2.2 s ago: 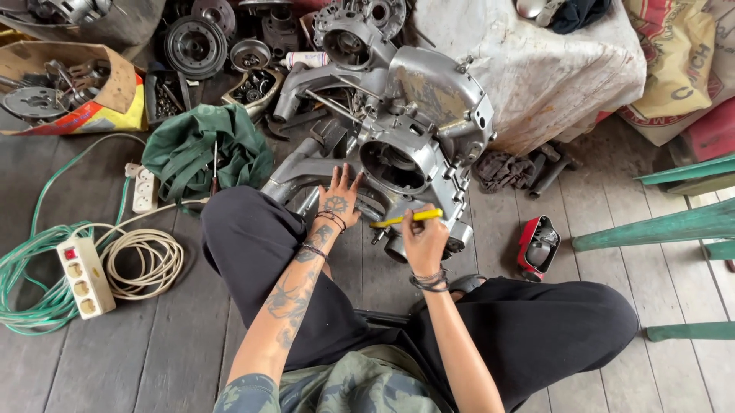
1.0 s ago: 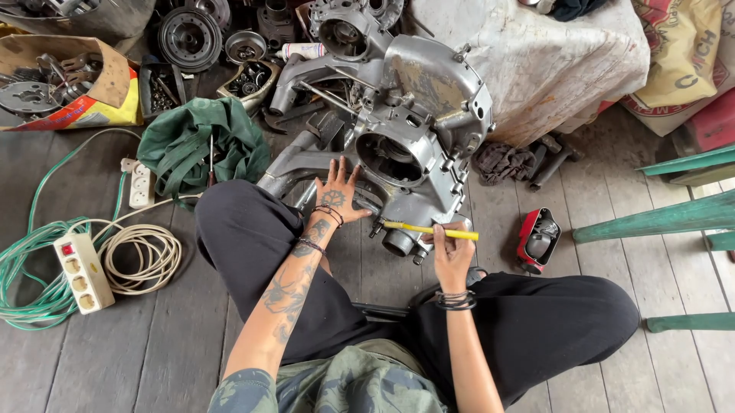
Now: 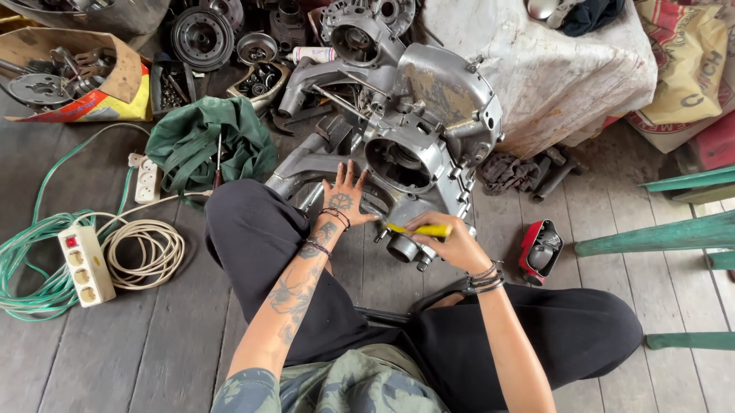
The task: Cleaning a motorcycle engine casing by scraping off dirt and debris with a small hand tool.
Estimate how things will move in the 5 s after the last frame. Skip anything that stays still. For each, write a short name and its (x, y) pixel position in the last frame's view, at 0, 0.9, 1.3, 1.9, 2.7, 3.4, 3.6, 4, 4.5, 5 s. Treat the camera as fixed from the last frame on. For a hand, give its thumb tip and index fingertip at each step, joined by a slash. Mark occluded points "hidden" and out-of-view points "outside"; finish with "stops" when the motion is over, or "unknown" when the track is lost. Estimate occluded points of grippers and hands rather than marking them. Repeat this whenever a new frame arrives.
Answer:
yellow-handled wire brush: (419, 231) (428, 217) (424, 216) (480, 252) (458, 259) (455, 275) (437, 275) (447, 270) (437, 271) (437, 276)
right hand: (414, 237)/(408, 231) (423, 214)/(420, 218) (420, 211)/(418, 214) (471, 242)/(473, 242) (457, 248)/(453, 259) (466, 288)/(455, 266) (446, 289)/(439, 266) (441, 273)/(448, 273) (432, 269)/(436, 272) (431, 271)/(436, 282)

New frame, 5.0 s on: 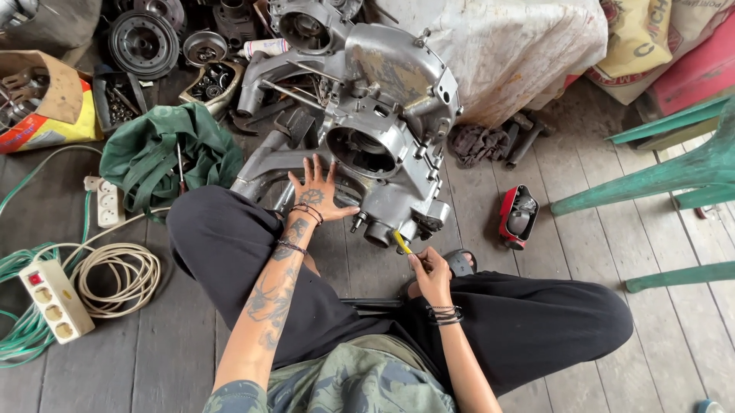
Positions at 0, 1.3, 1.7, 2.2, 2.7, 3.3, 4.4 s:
yellow-handled wire brush: (417, 259) (400, 269) (403, 263) (403, 265) (414, 260) (411, 225) (384, 210)
right hand: (411, 255)/(416, 265) (401, 252)/(396, 266) (401, 251)/(398, 266) (399, 252)/(397, 270) (403, 247)/(406, 263) (388, 225)/(395, 226) (368, 223)/(368, 218)

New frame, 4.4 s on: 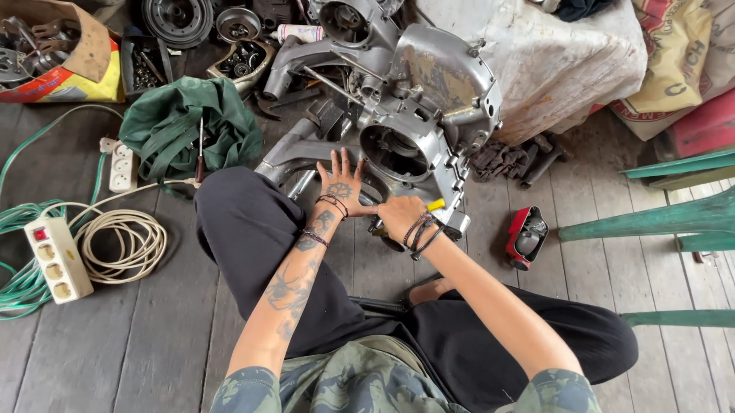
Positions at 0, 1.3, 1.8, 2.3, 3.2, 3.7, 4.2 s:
yellow-handled wire brush: (408, 216) (408, 271) (404, 270) (401, 271) (398, 271) (400, 276) (395, 273)
right hand: (390, 227)/(391, 222) (394, 262)/(402, 271) (390, 260)/(398, 271) (389, 260)/(397, 271) (388, 258)/(382, 270) stops

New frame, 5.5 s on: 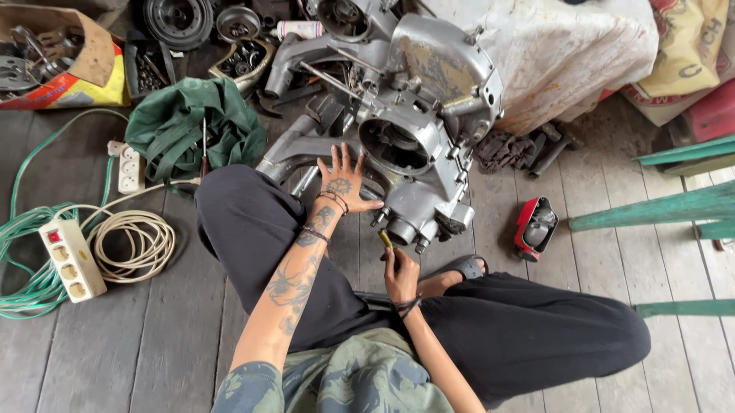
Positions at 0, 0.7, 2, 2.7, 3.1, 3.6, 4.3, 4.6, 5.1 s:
yellow-handled wire brush: (396, 262) (395, 259) (397, 266) (449, 267) (440, 270) (431, 272) (419, 270) (416, 272) (414, 267)
right hand: (389, 247)/(381, 261) (388, 247)/(382, 259) (393, 252)/(384, 263) (426, 251)/(433, 254) (414, 260)/(421, 259) (408, 255)/(413, 263) (397, 255)/(405, 266) (406, 256)/(402, 263) (403, 253)/(403, 271)

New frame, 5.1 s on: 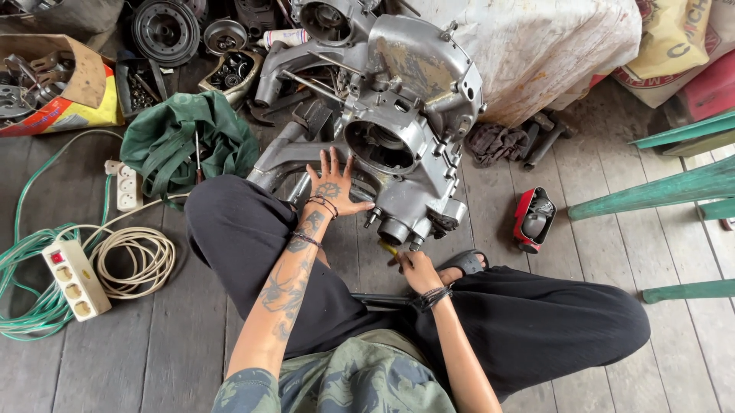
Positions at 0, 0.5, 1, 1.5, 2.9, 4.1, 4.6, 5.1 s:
yellow-handled wire brush: (410, 267) (417, 271) (415, 269) (414, 268) (424, 271) (411, 267) (413, 272) (413, 273)

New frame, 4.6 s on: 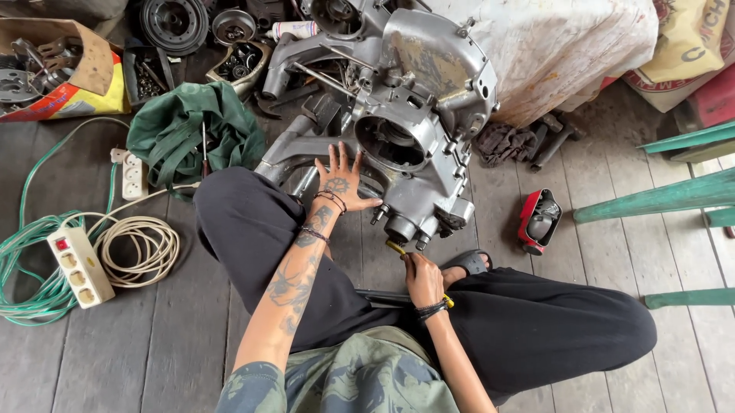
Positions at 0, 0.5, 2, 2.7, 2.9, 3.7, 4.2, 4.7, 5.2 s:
yellow-handled wire brush: (418, 271) (418, 272) (431, 268) (408, 258) (423, 264) (419, 257) (406, 257) (399, 262) (400, 261)
right hand: (406, 255)/(406, 263) (406, 257)/(406, 263) (421, 253)/(419, 258) (398, 245)/(397, 249) (413, 252)/(410, 258) (413, 242)/(409, 248) (401, 246)/(397, 250) (397, 251)/(396, 253) (397, 251)/(396, 253)

